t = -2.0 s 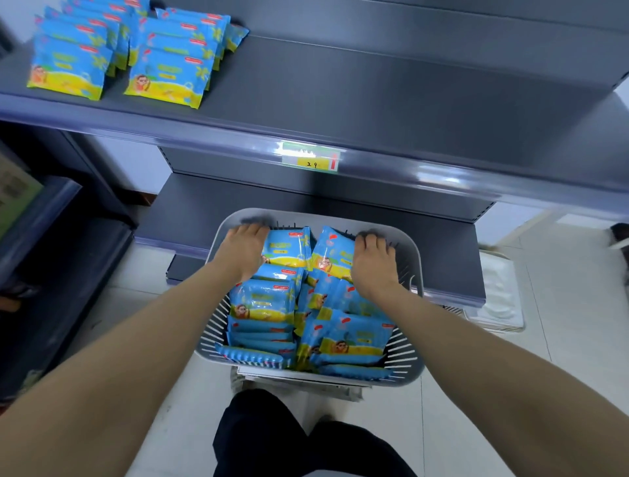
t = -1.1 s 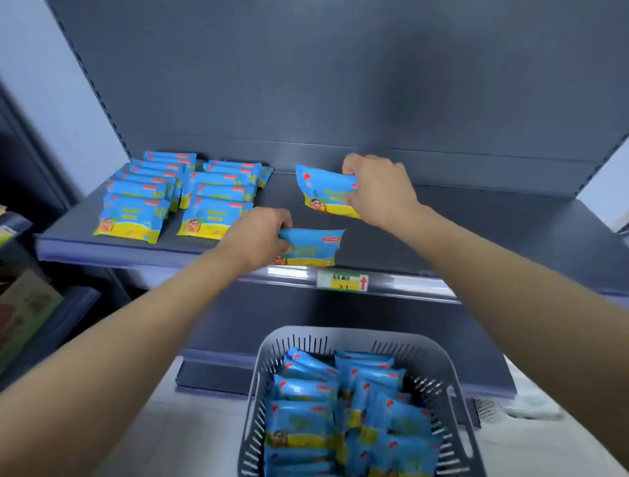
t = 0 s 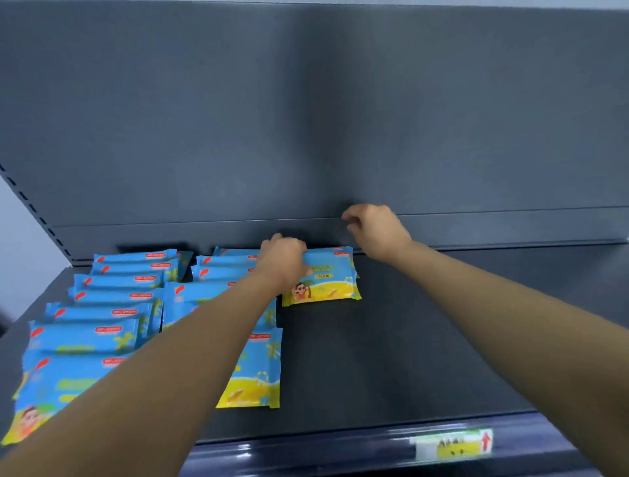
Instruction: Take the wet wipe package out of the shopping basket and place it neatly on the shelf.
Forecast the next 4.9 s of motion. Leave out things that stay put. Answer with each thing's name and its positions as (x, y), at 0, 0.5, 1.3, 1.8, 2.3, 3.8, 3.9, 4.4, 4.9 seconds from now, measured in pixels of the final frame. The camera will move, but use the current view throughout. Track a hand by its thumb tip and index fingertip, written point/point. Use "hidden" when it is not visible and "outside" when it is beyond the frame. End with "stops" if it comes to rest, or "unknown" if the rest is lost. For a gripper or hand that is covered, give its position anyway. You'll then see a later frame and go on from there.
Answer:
blue wet wipe pack: outside outside outside outside outside (378, 311) (362, 300) (338, 287) (338, 287)
blue wet wipe pack: outside outside outside outside outside (342, 373) (341, 364) (331, 328) (336, 325)
left hand: (310, 262)/(303, 247) (341, 248)/(335, 215) unknown
right hand: (353, 224)/(345, 218) (377, 231)/(376, 198) outside outside outside (378, 305)/(361, 280) (362, 295)/(351, 271) (351, 250)/(340, 242) (399, 260)/(388, 225)

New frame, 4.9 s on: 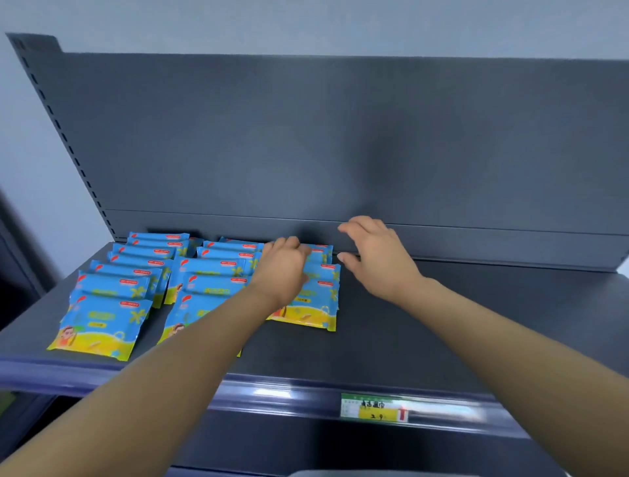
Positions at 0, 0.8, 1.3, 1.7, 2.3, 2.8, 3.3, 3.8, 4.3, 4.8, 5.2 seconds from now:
blue wet wipe pack: hidden hidden outside outside outside outside (349, 336) (305, 301) (304, 306) stops
blue wet wipe pack: hidden hidden outside outside outside outside (339, 444) (271, 346) (296, 328) (294, 340) (294, 340)
right hand: (342, 249)/(340, 222) outside outside outside outside outside (342, 324)/(331, 294) (302, 291)/(302, 271) (347, 287)/(336, 266) (403, 314)/(392, 277) (482, 475)/(460, 423)

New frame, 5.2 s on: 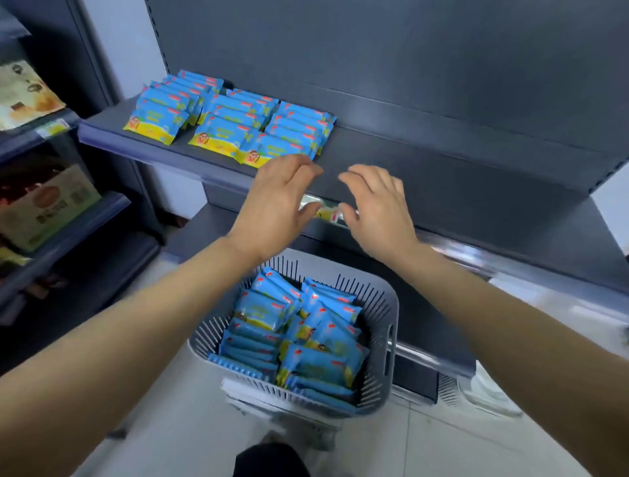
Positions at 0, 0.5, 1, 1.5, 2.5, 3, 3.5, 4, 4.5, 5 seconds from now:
blue wet wipe pack: (337, 344) (337, 344) (336, 348) (337, 304) (378, 124) (367, 119) (387, 139) stops
blue wet wipe pack: (260, 311) (260, 311) (268, 314) (266, 312) (350, 151) (351, 148) (359, 137) stops
left hand: (314, 205)/(313, 172) (276, 302)/(274, 277) (258, 308)/(266, 286) (254, 300)/(261, 296) (351, 145)/(353, 134) (354, 136)/(356, 130) (366, 124)/(365, 108) (365, 61)/(368, 21) (347, 57)/outside (282, 285)/(287, 259)
right hand: (346, 209)/(344, 180) (337, 325)/(338, 321) (341, 341)/(343, 339) (336, 284)/(337, 279) (376, 117)/(367, 109) (373, 98)/(371, 98) (391, 94)/(390, 85) (403, 49)/(415, 10) (383, 70)/(408, 0) (330, 308)/(332, 289)

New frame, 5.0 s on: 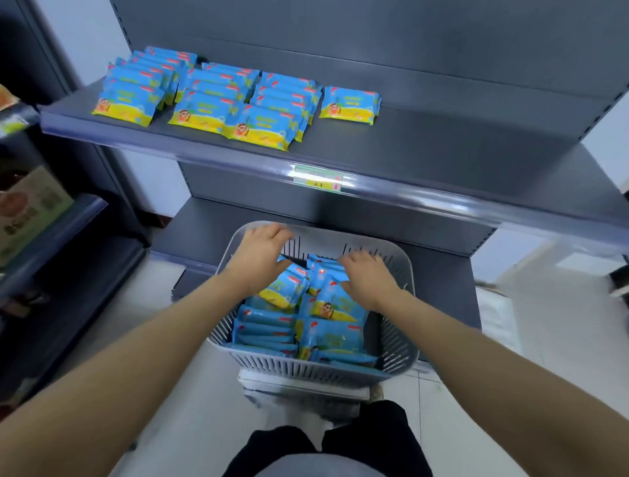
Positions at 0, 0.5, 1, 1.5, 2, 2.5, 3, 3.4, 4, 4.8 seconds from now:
blue wet wipe pack: (337, 303) (337, 304) (341, 286) (376, 166) (374, 118) (351, 102) stops
blue wet wipe pack: (283, 287) (283, 286) (279, 294) (312, 224) (350, 132) (346, 129) (353, 121) (345, 118) stops
left hand: (291, 258)/(292, 231) (273, 278)/(278, 255) (265, 277)/(275, 262) (301, 218)/(302, 206) (339, 126)/(340, 118) (339, 113)/(340, 103) (348, 101)/(347, 84) (353, 47)/(351, 19) outside (275, 261)/(280, 239)
right hand: (343, 278)/(341, 259) (339, 312)/(346, 282) (346, 280)/(347, 268) (387, 159)/(374, 146) (374, 110)/(368, 93) (350, 98)/(348, 85) (374, 67)/(370, 58) (380, 24)/outside outside (344, 276)/(347, 256)

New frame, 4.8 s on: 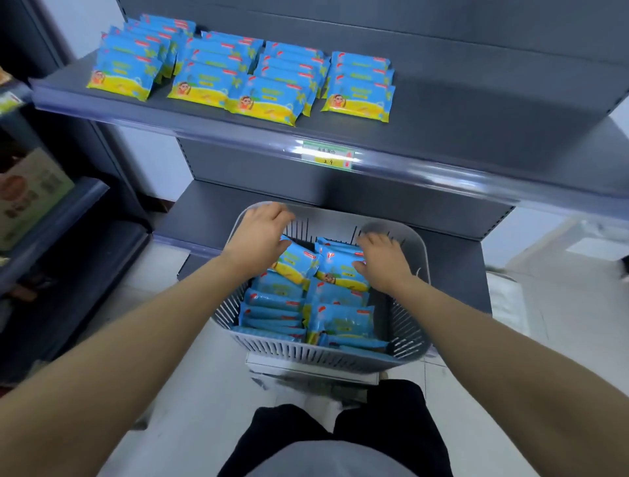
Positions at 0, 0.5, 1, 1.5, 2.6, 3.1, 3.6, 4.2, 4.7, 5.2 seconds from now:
blue wet wipe pack: (342, 268) (337, 266) (347, 244) (367, 104) (357, 84) stops
blue wet wipe pack: (293, 263) (294, 264) (294, 276) (330, 175) (352, 116) stops
blue wet wipe pack: hidden hidden hidden hidden hidden (339, 243) (339, 243) (339, 243) (333, 246) (362, 244)
left hand: (283, 243)/(287, 219) (281, 253)/(289, 233) (282, 260)/(292, 250) (315, 164)/(308, 147) (350, 100)/(351, 82) (358, 17)/outside outside (301, 219)/(303, 191) (303, 252)/(304, 229) (334, 312)/(333, 293)
right hand: (354, 259)/(357, 238) (358, 272)/(355, 252) (366, 241)/(364, 229) (386, 100)/(381, 71) (380, 58)/(378, 50) (392, 17)/outside outside (351, 241)/(343, 219) (357, 272)/(353, 252) (389, 248)/(385, 235)

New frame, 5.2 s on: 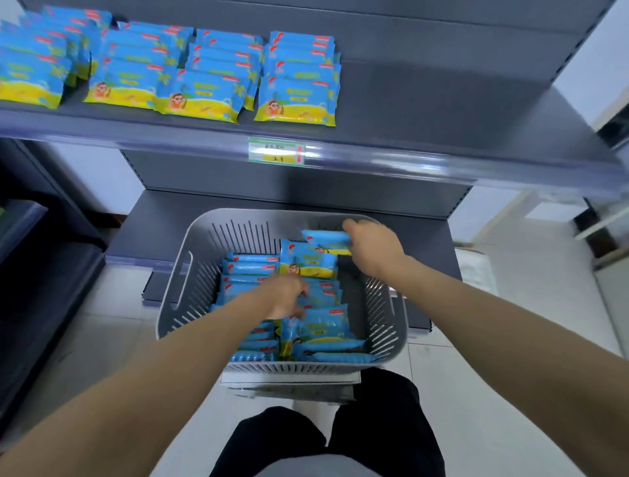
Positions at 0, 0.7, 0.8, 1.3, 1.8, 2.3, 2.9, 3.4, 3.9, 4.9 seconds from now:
blue wet wipe pack: (327, 241) (372, 92) (386, 59) (394, 50) (384, 45) (387, 49) hidden hidden hidden hidden
blue wet wipe pack: (313, 293) (332, 194) (348, 149) (392, 71) (384, 62) (377, 75) stops
blue wet wipe pack: (308, 260) (308, 260) (308, 260) (308, 260) (308, 260) (308, 260) (308, 260) (308, 260) (308, 260) (326, 240)
left hand: (307, 317)/(304, 296) (317, 183)/(312, 174) (328, 141)/(324, 133) (370, 66)/(369, 58) (371, 52)/(369, 47) (368, 52)/(365, 40) outside (311, 134)/(313, 100) (257, 260)/(258, 236) (292, 299)/(292, 283)
right hand: (356, 242)/(350, 230) (390, 99)/(381, 67) (408, 65)/(399, 36) (403, 47)/(395, 31) (396, 45)/(391, 33) (411, 17)/(404, 10) outside (363, 132)/(363, 93) (325, 260)/(320, 236) (344, 244)/(340, 223)

